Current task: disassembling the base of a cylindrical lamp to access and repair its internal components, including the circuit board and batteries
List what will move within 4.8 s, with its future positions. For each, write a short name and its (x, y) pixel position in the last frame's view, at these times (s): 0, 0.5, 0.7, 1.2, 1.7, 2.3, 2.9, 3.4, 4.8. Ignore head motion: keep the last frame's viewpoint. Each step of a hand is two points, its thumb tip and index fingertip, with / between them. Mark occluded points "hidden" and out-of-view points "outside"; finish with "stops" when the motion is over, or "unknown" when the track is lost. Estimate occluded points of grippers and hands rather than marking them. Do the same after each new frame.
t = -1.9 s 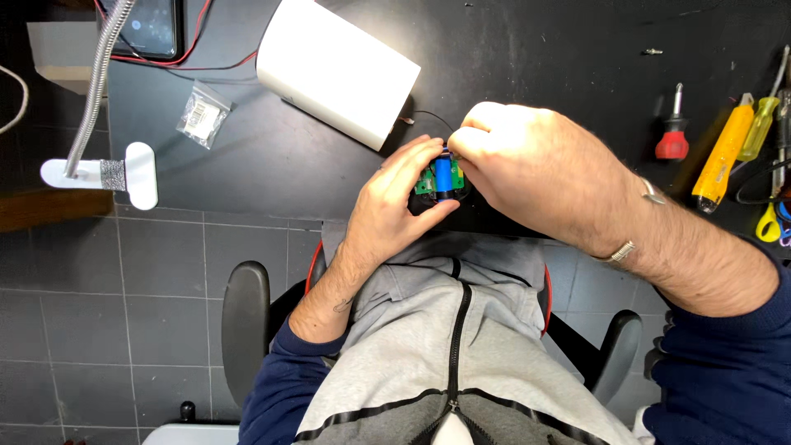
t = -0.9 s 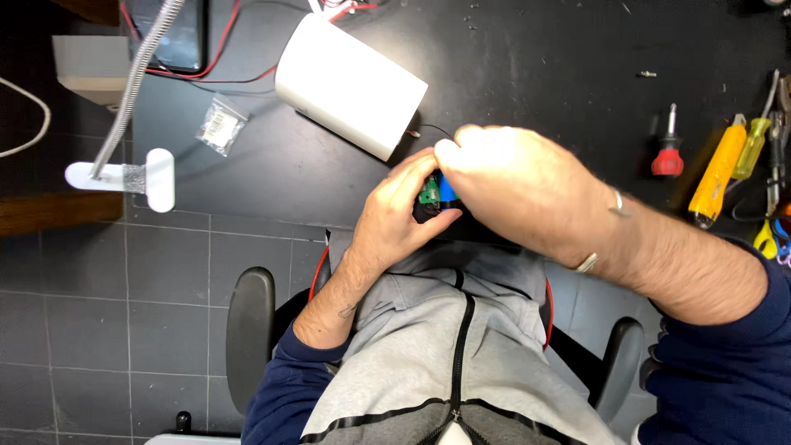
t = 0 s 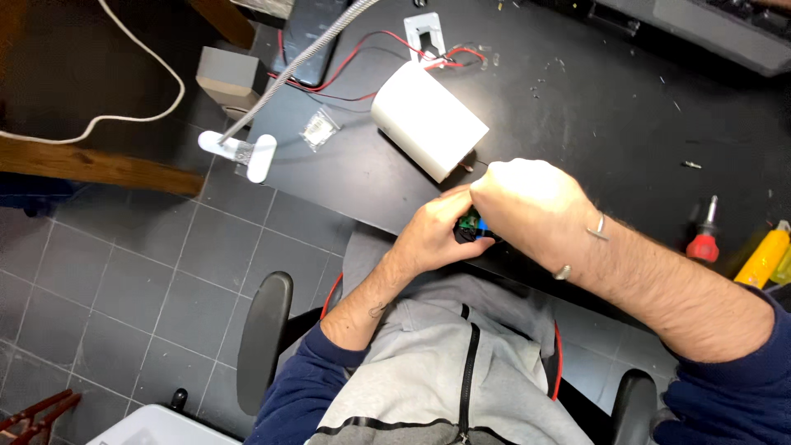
black lamp base with green circuit board and blue battery: (470, 226) (467, 231) (468, 225) (462, 222) (462, 229) (461, 230) (456, 234) (454, 235) (497, 217)
left hand: (502, 239)/(486, 202) (499, 242)/(483, 211) (493, 245)/(475, 205) (490, 247)/(477, 175) (489, 248)/(472, 197) (481, 245)/(468, 210) (484, 246)/(474, 202) (480, 247)/(468, 207) (484, 202)/(491, 195)
right hand: (495, 198)/(508, 204) (487, 201)/(495, 209) (485, 199)/(492, 206) (475, 207)/(487, 197) (479, 196)/(488, 209) (477, 187)/(480, 197) (479, 196)/(485, 209) (489, 198)/(491, 205) (498, 256)/(508, 243)

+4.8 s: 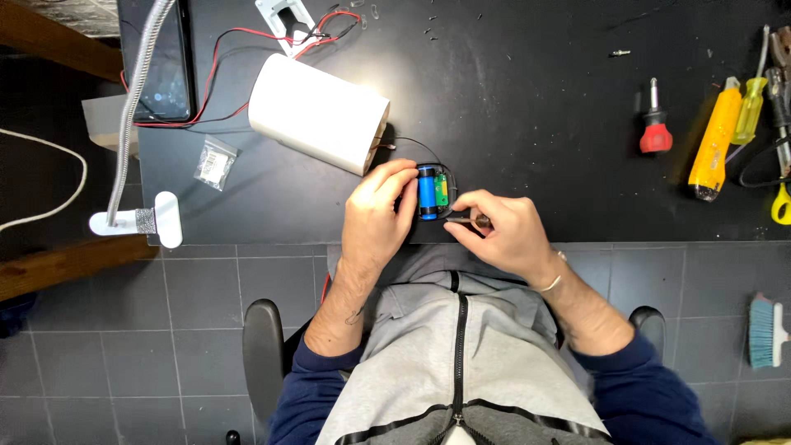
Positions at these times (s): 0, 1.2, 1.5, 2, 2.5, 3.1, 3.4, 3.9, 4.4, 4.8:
small blue-handled screwdriver: (472, 221) (464, 230) (464, 230) (501, 235) (515, 279) (541, 17) (505, 4) (515, 18) (488, 140) (467, 237)
left hand: (414, 180)/(418, 170) (412, 174)/(417, 169) (412, 174)/(415, 169) (444, 207)/(449, 206) (484, 235)/(484, 235) (434, 202)/(422, 175) (426, 202)/(417, 173) (423, 200)/(416, 173) (422, 181)/(421, 156) (428, 171)/(436, 153)
right hand: (450, 228)/(454, 212) (453, 213)/(453, 215) (453, 213)/(454, 216) (468, 217)/(469, 220) (489, 236)/(484, 243) (535, 27)/(531, 36) (498, 9)/(497, 23) (504, 20)/(498, 17) (449, 219)/(447, 211) (445, 209)/(447, 191)

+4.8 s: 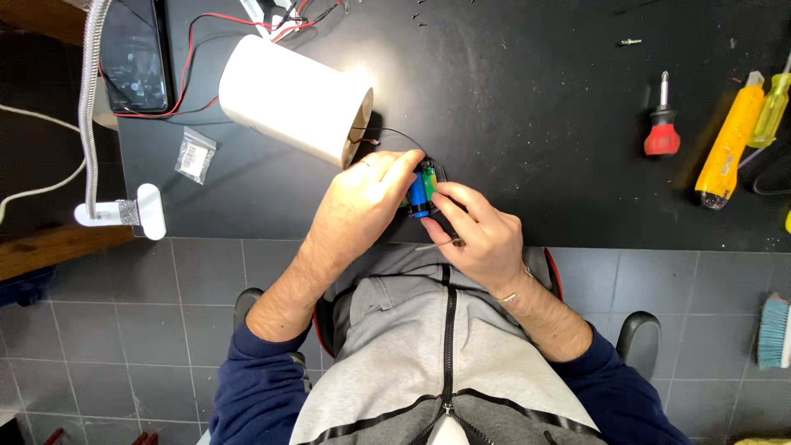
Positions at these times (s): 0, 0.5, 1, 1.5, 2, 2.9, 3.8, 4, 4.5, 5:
small blue-handled screwdriver: (450, 242) (443, 240) (436, 241) (434, 236) (438, 239) (438, 239) (454, 249) (498, 231) (609, 165) (606, 177)
left hand: (411, 172)/(419, 154) (424, 175)/(433, 165) (407, 178)/(420, 156) (415, 171)/(420, 162) (421, 171)/(423, 178) (431, 149)/(434, 158) (425, 188)/(423, 162) (425, 213)/(413, 180) (440, 215)/(419, 166) (439, 212)/(415, 162)
right hand: (429, 211)/(430, 194) (426, 213)/(428, 197) (422, 214)/(420, 201) (422, 214)/(417, 201) (427, 213)/(424, 204) (431, 212)/(429, 209) (439, 215)/(434, 202) (466, 214)/(469, 199) (617, 188)/(625, 160) (656, 167)/(670, 153)

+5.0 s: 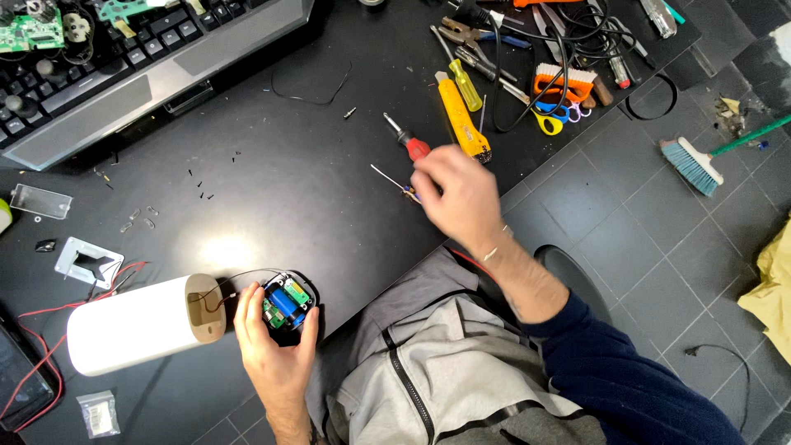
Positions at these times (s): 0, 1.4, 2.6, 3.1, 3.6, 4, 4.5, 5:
black lamp base with green circuit board and blue battery: (288, 302) (273, 309) (283, 305) stops
yellow-handled flathead screwdriver: (461, 75) hidden (336, 274) (337, 277) stops
left hand: (311, 307)/(261, 290) (290, 317)/(246, 299) (310, 305)/(254, 290) stops

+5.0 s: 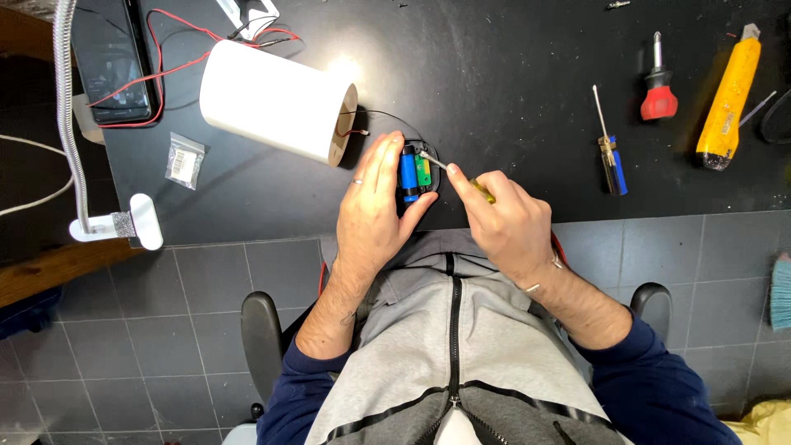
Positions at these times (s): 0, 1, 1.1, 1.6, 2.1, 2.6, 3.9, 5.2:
black lamp base with green circuit board and blue battery: (415, 171) (415, 171) (415, 171) (408, 171) (410, 168) (408, 162) (409, 149) (406, 143)
yellow-handled flathead screwdriver: (473, 184) (474, 184) (473, 184) (468, 180) (482, 191) (484, 192) (444, 206) (433, 193)
left hand: (438, 192)/(403, 140) (438, 191)/(398, 138) (437, 191)/(397, 138) (434, 199)/(386, 139) (434, 192)/(386, 138) (421, 191)/(409, 147) (396, 175)/(389, 137) (396, 169)/(384, 129)
right hand: (469, 189)/(449, 172) (468, 188)/(450, 172) (468, 188)/(449, 171) (473, 190)/(459, 170) (478, 195)/(473, 173) (477, 194)/(474, 175) (438, 207)/(421, 191) (436, 199)/(421, 179)

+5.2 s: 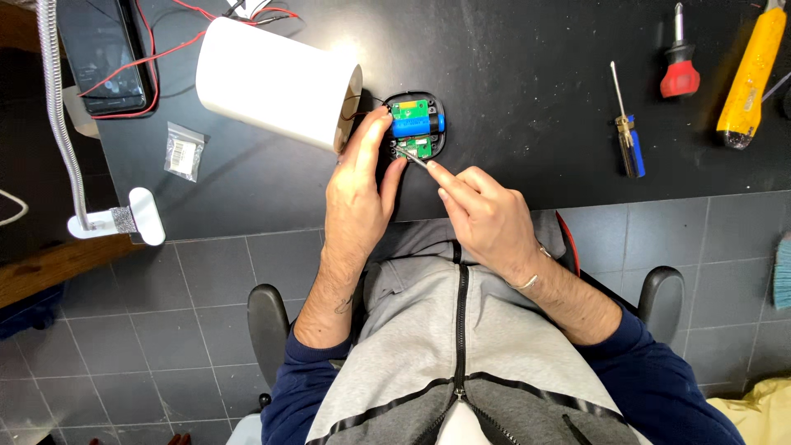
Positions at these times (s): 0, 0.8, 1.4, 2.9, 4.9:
yellow-handled flathead screwdriver: (442, 178) (514, 173) (513, 168) (524, 144) (533, 143)
small black battery clamp: (391, 127) (399, 118) (401, 120) (464, 161) hidden
left hand: (404, 155)/(391, 112) (390, 142)/(399, 109) (389, 139)/(396, 105) (451, 179)/(450, 182) (444, 427)/(460, 418)
right hand: (446, 184)/(430, 165) (507, 179)/(497, 157) (512, 169)/(505, 151) (499, 164)/(506, 139) outside

